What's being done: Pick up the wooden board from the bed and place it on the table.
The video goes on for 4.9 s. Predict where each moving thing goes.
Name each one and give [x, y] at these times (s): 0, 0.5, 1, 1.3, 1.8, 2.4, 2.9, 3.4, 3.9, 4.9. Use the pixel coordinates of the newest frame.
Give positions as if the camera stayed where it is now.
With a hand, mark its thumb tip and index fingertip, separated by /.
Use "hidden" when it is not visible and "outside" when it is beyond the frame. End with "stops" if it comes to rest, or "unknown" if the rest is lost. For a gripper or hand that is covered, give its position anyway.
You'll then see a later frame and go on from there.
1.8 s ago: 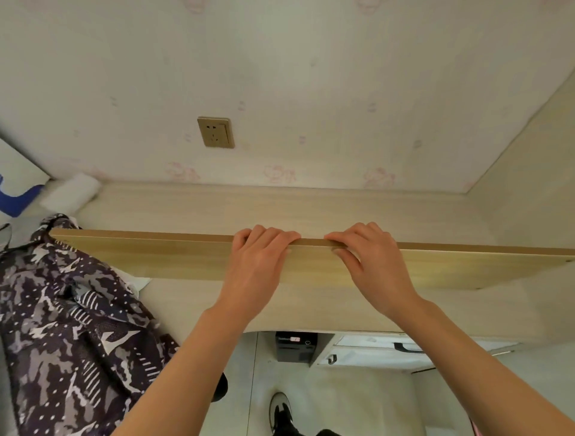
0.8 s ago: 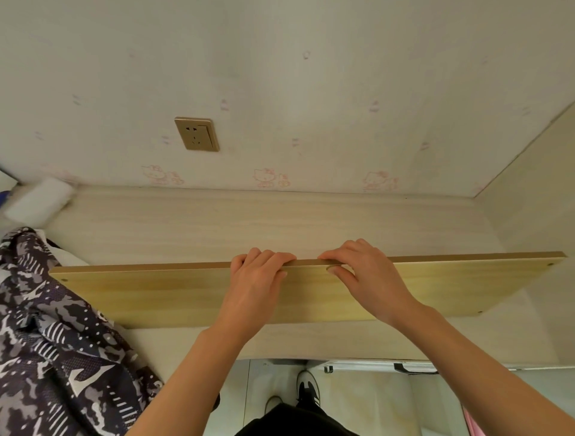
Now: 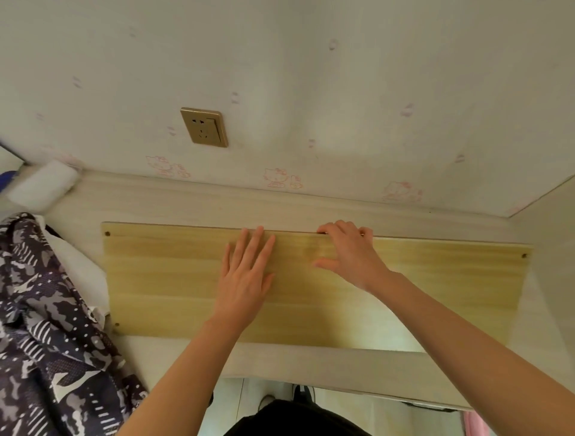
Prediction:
long wooden board: [310, 288] [314, 297] [317, 300] [318, 299] [318, 300] [310, 299] [278, 290] [266, 296] stops
left hand: [270, 276]/[268, 236] [287, 288]/[277, 259] [293, 291]/[283, 264] [293, 293]/[283, 267] [279, 309]/[269, 282] [264, 321]/[254, 293] [233, 312]/[226, 286] [220, 316]/[214, 288] [219, 310]/[213, 283] [259, 367]/[263, 343]
right hand: [310, 259]/[318, 231] [315, 268]/[319, 241] [317, 270]/[321, 245] [317, 248]/[321, 237] [348, 305]/[351, 288] [355, 326]/[361, 298] [322, 315]/[331, 286] [309, 322]/[321, 293] [308, 315]/[321, 287] [334, 399]/[352, 370]

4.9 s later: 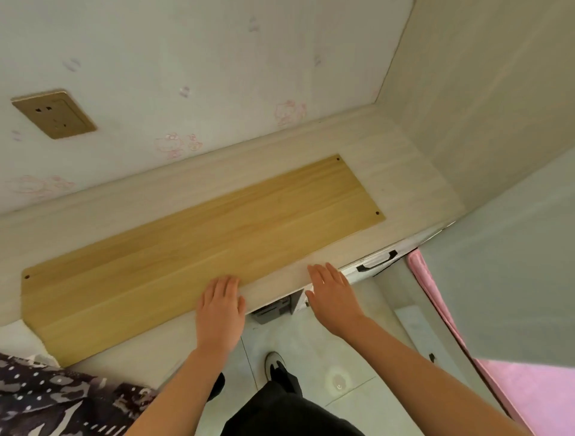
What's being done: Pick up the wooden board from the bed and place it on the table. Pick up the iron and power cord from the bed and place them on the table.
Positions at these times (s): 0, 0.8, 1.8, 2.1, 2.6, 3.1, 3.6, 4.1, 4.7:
left hand: [239, 306]/[234, 286] outside outside outside outside outside outside outside outside
right hand: [308, 288]/[312, 262] outside outside outside outside outside outside outside outside

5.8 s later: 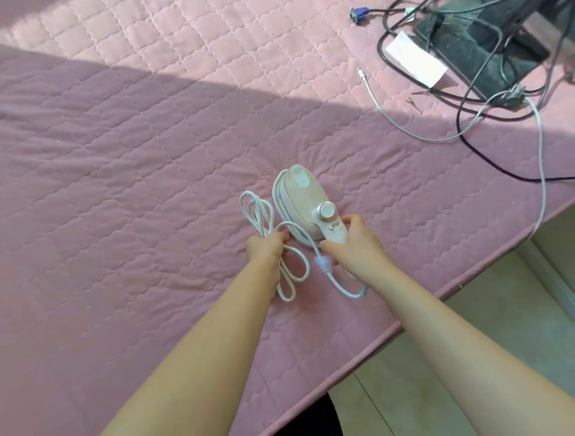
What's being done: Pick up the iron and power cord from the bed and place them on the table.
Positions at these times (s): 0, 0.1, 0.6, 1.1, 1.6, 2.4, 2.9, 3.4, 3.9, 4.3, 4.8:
small cream iron: [314, 209] [314, 207] [316, 203] [301, 189] [87, 204] hidden hidden hidden hidden hidden hidden
white power cord with plug: [272, 241] [273, 242] [272, 246] [212, 273] outside hidden hidden hidden hidden hidden hidden
white oval iron rest tray: [289, 212] [289, 212] [289, 217] [252, 232] [42, 366] hidden hidden hidden hidden hidden hidden
left hand: [290, 235]/[283, 235] [292, 233]/[286, 234] [290, 234]/[288, 236] [237, 267]/[233, 266] outside unknown
right hand: [320, 244]/[337, 227] [321, 245]/[335, 226] [333, 237]/[343, 241] [329, 246]/[340, 250] unknown

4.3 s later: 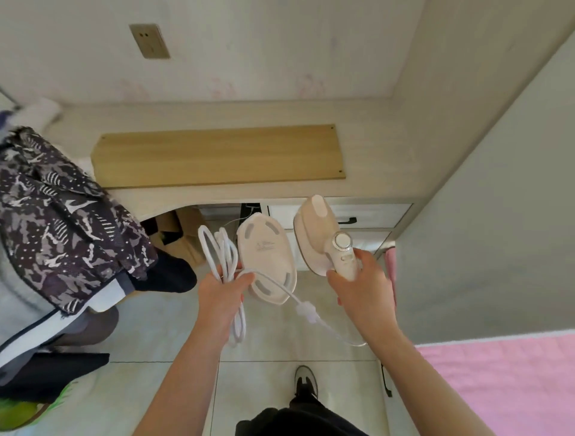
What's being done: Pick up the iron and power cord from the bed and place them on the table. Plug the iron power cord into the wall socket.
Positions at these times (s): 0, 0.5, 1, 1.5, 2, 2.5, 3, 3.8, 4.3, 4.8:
small cream iron: [324, 237] [318, 162] [306, 122] [318, 130] [330, 137] [314, 139] [301, 142] [303, 142] stops
white power cord with plug: [226, 271] [231, 170] [235, 125] [262, 136] [281, 143] [271, 142] [248, 131] [242, 126] [236, 111] [230, 102]
white oval iron rest tray: [266, 258] [266, 171] [263, 136] [284, 148] [300, 153] stops
left hand: [252, 271]/[247, 266] [251, 174]/[249, 168] [250, 130]/[249, 128] [274, 141]/[272, 140] [290, 150]/[285, 149] [276, 147]/[274, 145] [250, 135]/[250, 131] [252, 133]/[242, 127] [238, 93]/[238, 108] [222, 80]/[234, 89]
right hand: [332, 272]/[345, 250] [318, 176]/[331, 166] [300, 124]/[314, 119] [313, 129]/[326, 125] [326, 136]/[338, 132] [311, 139]/[323, 134] [294, 143]/[307, 136] [292, 141]/[312, 138] [250, 116]/[255, 119] [246, 94]/[242, 100]

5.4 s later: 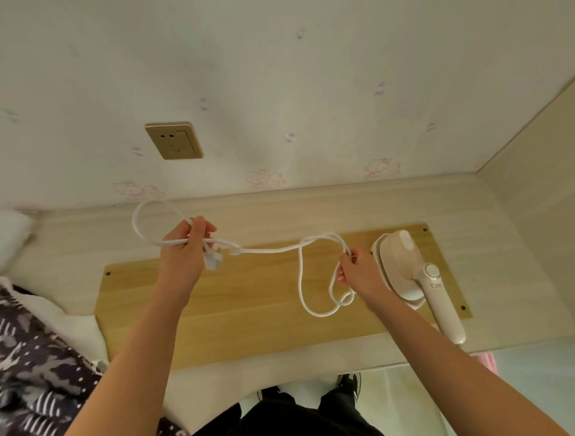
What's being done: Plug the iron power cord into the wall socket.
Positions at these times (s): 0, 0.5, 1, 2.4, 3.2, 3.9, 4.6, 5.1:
white power cord with plug: [279, 251] [274, 260] [244, 248] [235, 225] [235, 229] [246, 232] [277, 261] [277, 261]
left hand: [199, 217]/[215, 233] [184, 242]/[196, 224] [171, 215]/[180, 207] [171, 171]/[172, 162] [167, 161]/[170, 158] [163, 159]/[169, 159] [234, 249]/[234, 241] [292, 337]/[289, 321]
right hand: [344, 254]/[340, 263] [327, 260]/[325, 257] [205, 257]/[198, 263] [178, 169]/[186, 172] [176, 159]/[183, 163] [174, 158]/[186, 158] [279, 235]/[278, 221] [345, 338]/[338, 319]

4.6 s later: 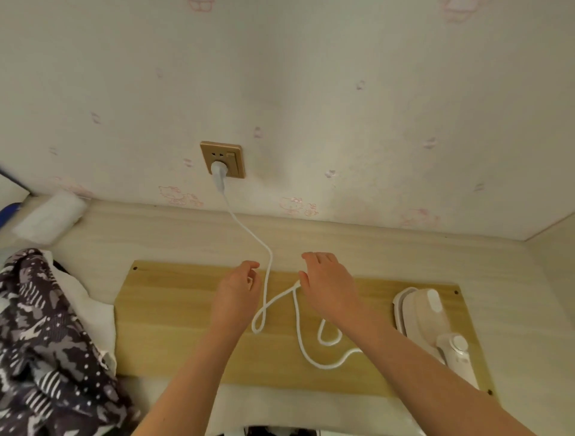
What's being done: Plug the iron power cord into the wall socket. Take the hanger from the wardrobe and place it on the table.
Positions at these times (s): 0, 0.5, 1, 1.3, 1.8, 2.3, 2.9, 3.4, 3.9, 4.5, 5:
left hand: [255, 272]/[257, 263] [296, 379]/[296, 360] outside outside outside unknown
right hand: [302, 267]/[304, 253] [352, 394]/[348, 371] outside outside outside unknown

